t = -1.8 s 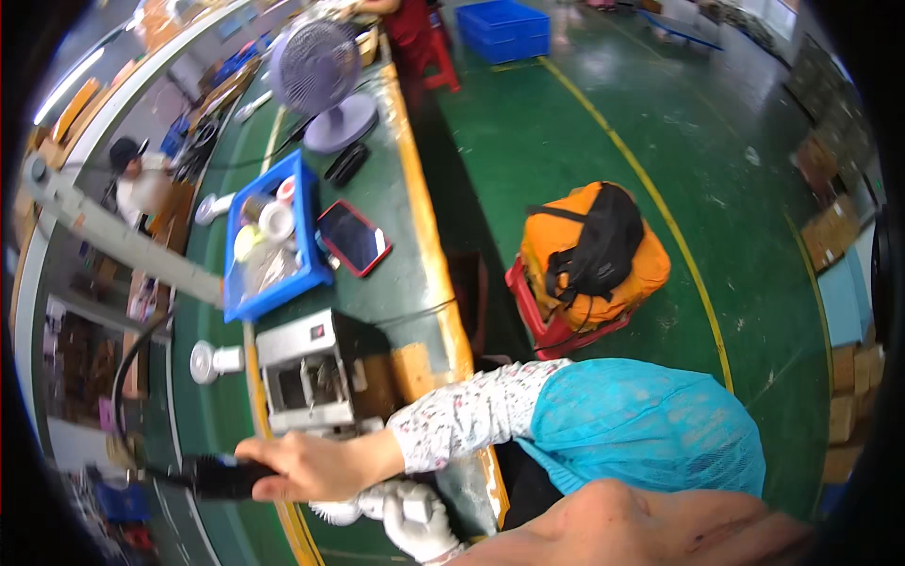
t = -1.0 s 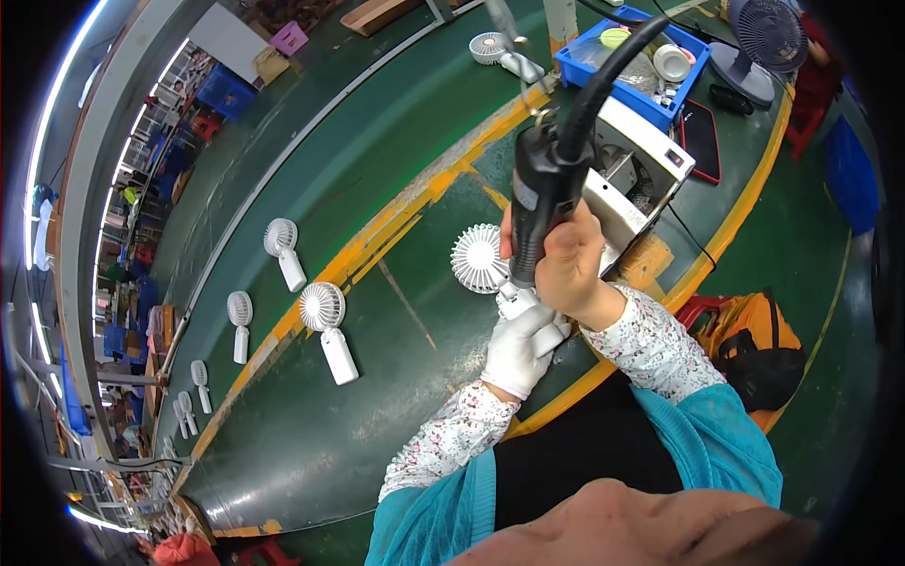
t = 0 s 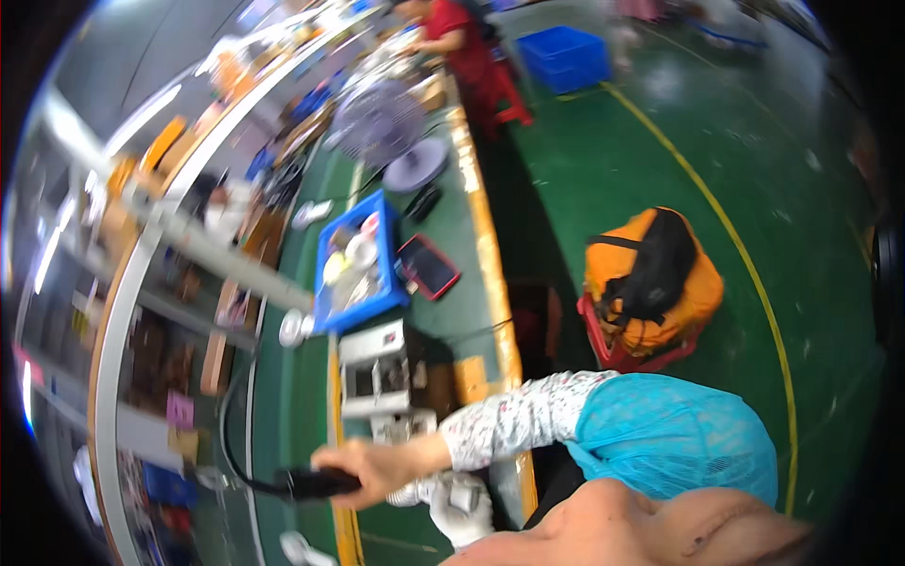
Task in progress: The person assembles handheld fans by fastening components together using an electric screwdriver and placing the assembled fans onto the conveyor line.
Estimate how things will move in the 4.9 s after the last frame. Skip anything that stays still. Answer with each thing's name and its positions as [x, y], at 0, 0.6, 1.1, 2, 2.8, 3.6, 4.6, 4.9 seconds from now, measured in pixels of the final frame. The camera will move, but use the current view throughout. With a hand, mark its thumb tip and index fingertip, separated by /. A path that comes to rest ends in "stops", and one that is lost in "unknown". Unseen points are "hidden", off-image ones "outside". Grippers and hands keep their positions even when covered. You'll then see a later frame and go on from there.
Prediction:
black electric screwdriver: [320, 484] [357, 426] [363, 446] [368, 430] [348, 492] [348, 429] [370, 446] [345, 413]
white handheld fan: [424, 491] [371, 512] [377, 517] [345, 509] [265, 440] stops
white handheld fan: [304, 550] [304, 550] [304, 550] [304, 550] [282, 490] [379, 503] [379, 516] [388, 512]
left hand: [452, 487]/[444, 475] [463, 465]/[462, 460] [472, 464]/[468, 459] [429, 476]/[424, 472] [312, 511]/[311, 504] [458, 483]/[454, 476] [458, 479]/[454, 476] [463, 470]/[460, 466]
right hand: [341, 503]/[319, 475] [356, 460]/[345, 436] [367, 472]/[342, 445] [373, 471]/[348, 440] [369, 515]/[345, 486] [357, 474]/[343, 445] [376, 487]/[350, 449] [352, 450]/[342, 429]

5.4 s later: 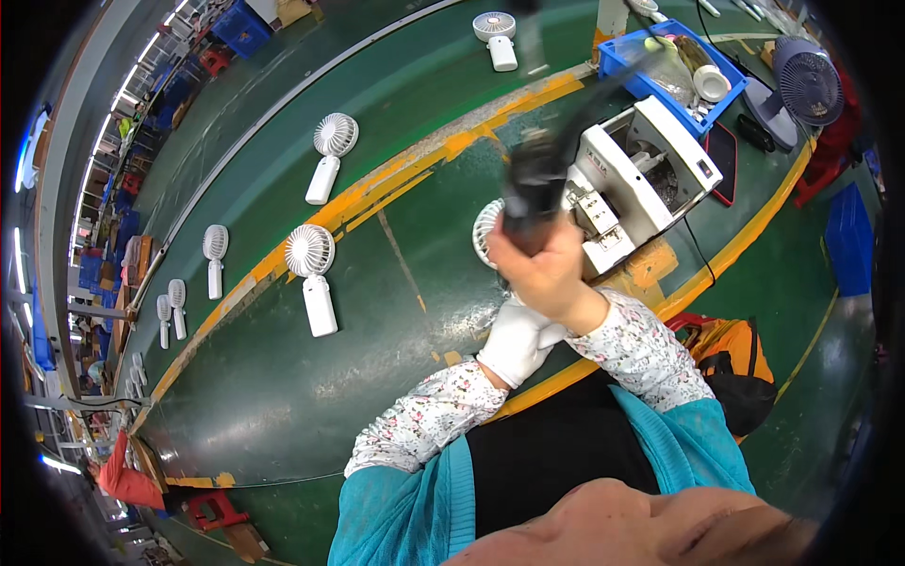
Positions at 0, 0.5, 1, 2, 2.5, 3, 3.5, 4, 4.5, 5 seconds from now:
black electric screwdriver: [534, 191] [586, 193] [621, 155] [485, 196] [482, 208] [469, 220] [536, 180] [592, 137] [580, 145] [621, 131]
white handheld fan: [492, 243] [512, 257] [515, 262] [575, 252] [498, 33] stops
white handheld fan: [331, 153] [331, 153] [331, 153] [331, 153] [381, 118] [401, 106] [471, 217] [490, 319] [501, 298] [397, 254]
left hand: [560, 327]/[567, 317] [566, 312]/[567, 295] [563, 300]/[561, 289] [529, 332]/[521, 321] [411, 80]/[391, 61] [380, 149]/[378, 142] [447, 257]/[453, 231] [522, 299]/[523, 288] [514, 295]/[514, 287] [499, 292]/[498, 286]
right hand: [483, 246]/[503, 210] [531, 232]/[544, 173] [568, 180]/[592, 150] [474, 248]/[489, 190] [475, 251]/[477, 179] [448, 243]/[465, 174] [505, 220]/[543, 162] [546, 165]/[591, 121] [539, 185]/[577, 127] [569, 153]/[593, 127]

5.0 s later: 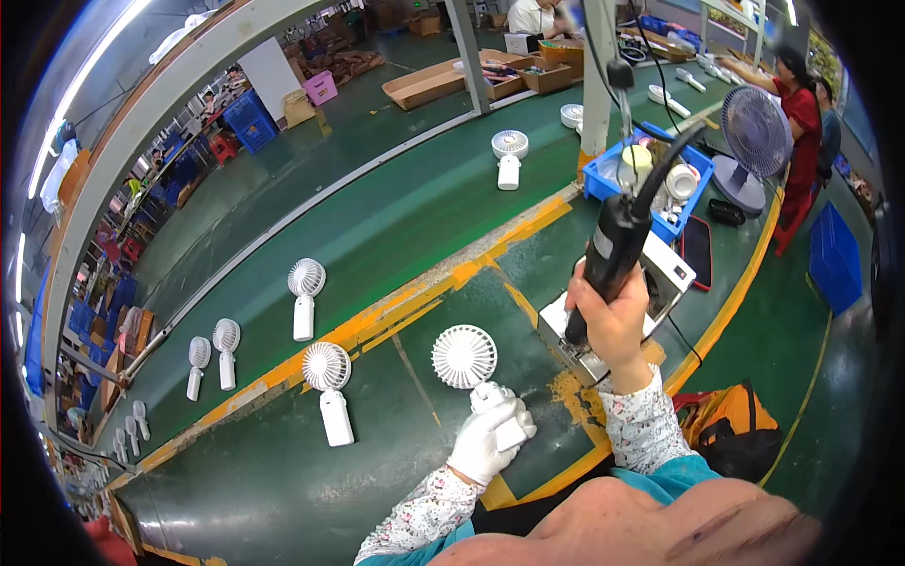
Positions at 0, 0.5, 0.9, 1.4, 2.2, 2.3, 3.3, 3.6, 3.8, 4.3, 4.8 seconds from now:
black electric screwdriver: [611, 258] [632, 272] [570, 279] [517, 295] [607, 292] [596, 296] [583, 334] [616, 260] [606, 283] [576, 318] [559, 335]
white handheld fan: [477, 378] [482, 374] [485, 373] [494, 373] [494, 370] [489, 373] [492, 387] [497, 387] [500, 386] stops
left hand: [508, 402]/[507, 397] [522, 413]/[521, 405] [519, 413]/[517, 405] [499, 404]/[499, 396] [536, 399]/[531, 392] [537, 402]/[531, 396] [540, 408]/[544, 399] [531, 406]/[534, 392] [544, 408]/[543, 396] [561, 425]/[562, 416] [557, 426]/[556, 419]
right hand: [570, 281]/[588, 257] [584, 299]/[606, 260] [535, 315]/[550, 288] [499, 340]/[518, 288] [560, 315]/[576, 269] [551, 322]/[568, 275] [529, 360]/[542, 316] [566, 288]/[588, 275] [551, 310]/[575, 291] [522, 358]/[535, 308] [512, 373]/[519, 327]

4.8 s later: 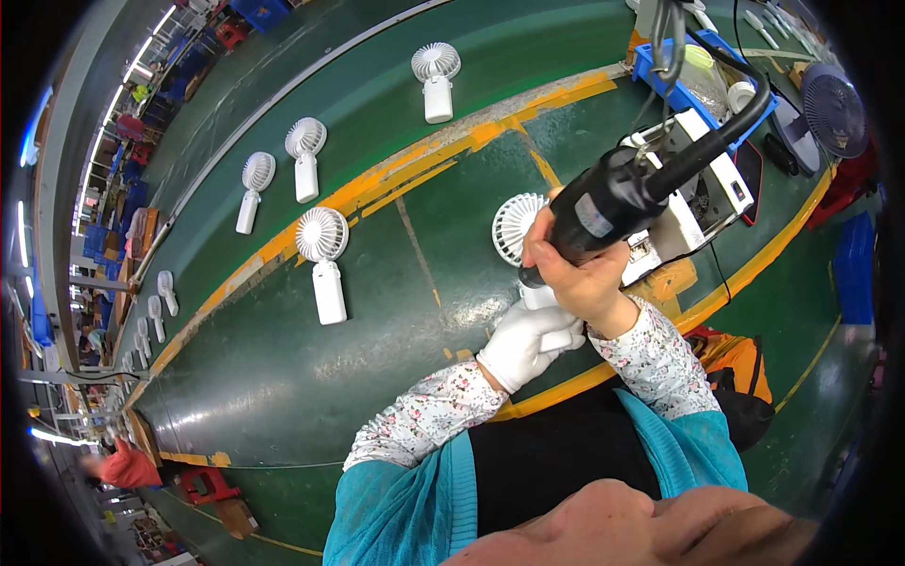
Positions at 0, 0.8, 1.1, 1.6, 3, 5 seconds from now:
black electric screwdriver: [597, 212] [558, 201] [682, 160] [652, 177] [627, 195] hidden
white handheld fan: [525, 250] [556, 56] [556, 56] [556, 56] [556, 56] hidden
white handheld fan: [436, 78] [443, 76] [490, 154] [528, 252] [529, 252] hidden
white handheld fan: [305, 154] [305, 154] [305, 154] [305, 154] [305, 154] [398, 320]
left hand: [573, 320]/[573, 311] [452, 105]/[445, 90] [497, 212]/[503, 182] [569, 290]/[566, 284] [573, 294]/[580, 282] [534, 294]/[520, 271]
right hand: [536, 246]/[551, 193] [520, 239]/[551, 179] [596, 175]/[638, 151] [583, 196]/[612, 149] [563, 219]/[591, 163] unknown

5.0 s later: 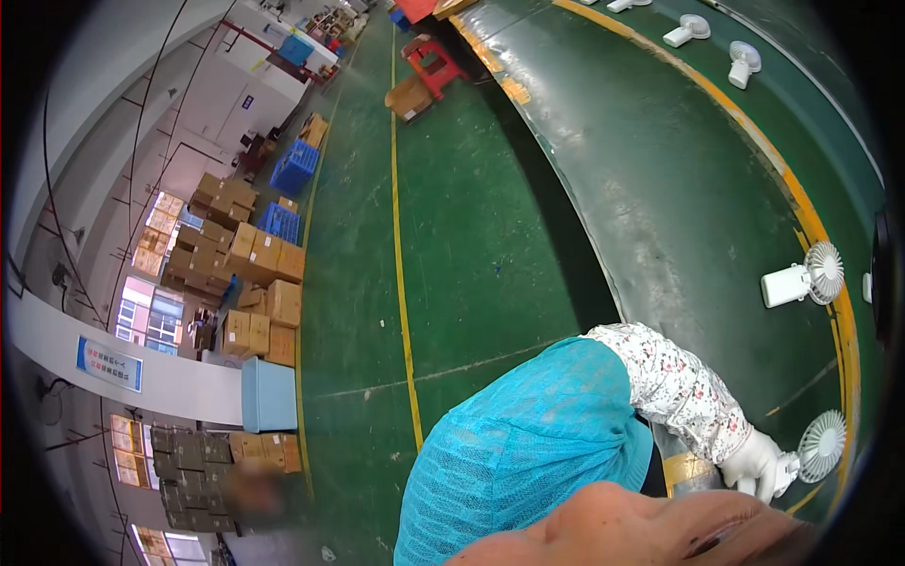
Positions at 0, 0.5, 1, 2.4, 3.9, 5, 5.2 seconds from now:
white handheld fan: [806, 456] [801, 466] [806, 490] hidden [794, 527] hidden hidden
left hand: [744, 507]/[764, 498] [749, 524]/[759, 516] [714, 526]/[721, 524] [731, 528]/[731, 531] [707, 535]/[714, 543] unknown

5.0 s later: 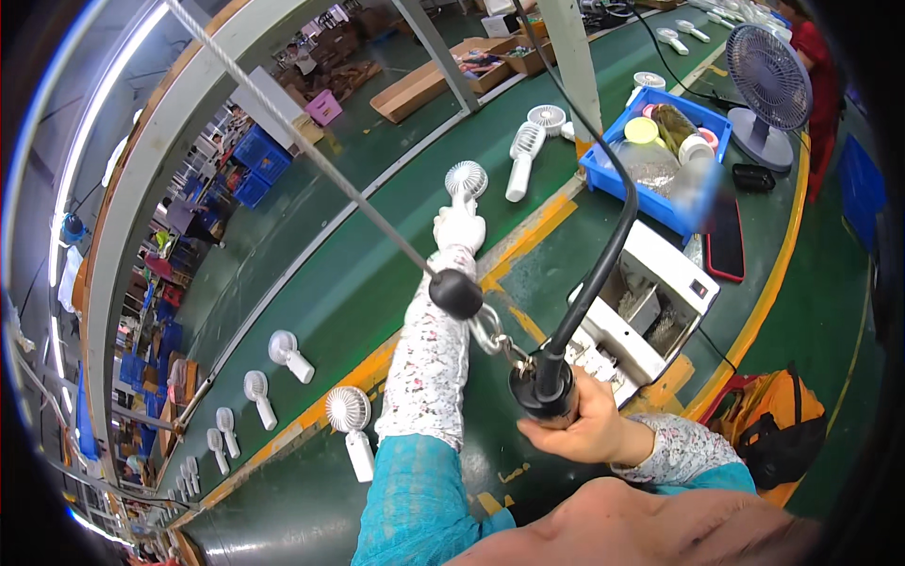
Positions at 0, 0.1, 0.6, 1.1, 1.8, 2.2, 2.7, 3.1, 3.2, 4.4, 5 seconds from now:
black electric screwdriver: [546, 392] [542, 386] [581, 291] [584, 332] [532, 370] [592, 293] [544, 362] [531, 369] [568, 365] [581, 312] [558, 357]
white handheld fan: [464, 190] [464, 210] [473, 440] [470, 449] [470, 452] [487, 453] [480, 439] [473, 452] [464, 447] [355, 295] [355, 295]
white handheld fan: [290, 354] [290, 354] [290, 354] [290, 354] [290, 354] [290, 354] [290, 354] [290, 354] [290, 354] [449, 452] [462, 463]
left hand: [477, 212]/[462, 194] [473, 222]/[466, 220] [528, 408]/[526, 390] [560, 427]/[557, 417] [563, 438]/[564, 431] [559, 426]/[561, 415] [569, 433]/[573, 422] [571, 449]/[575, 434] [541, 425]/[545, 418] [509, 437]/[515, 415] [552, 443]/[551, 433]
right hand: [521, 426]/[535, 364] [519, 421]/[536, 359] [535, 335]/[573, 286] [528, 369]/[547, 320] [493, 416]/[504, 370] [538, 337]/[571, 301] [493, 400]/[510, 366] [495, 412]/[497, 369] [514, 400]/[520, 348] [523, 357]/[560, 316] [503, 394]/[520, 351]

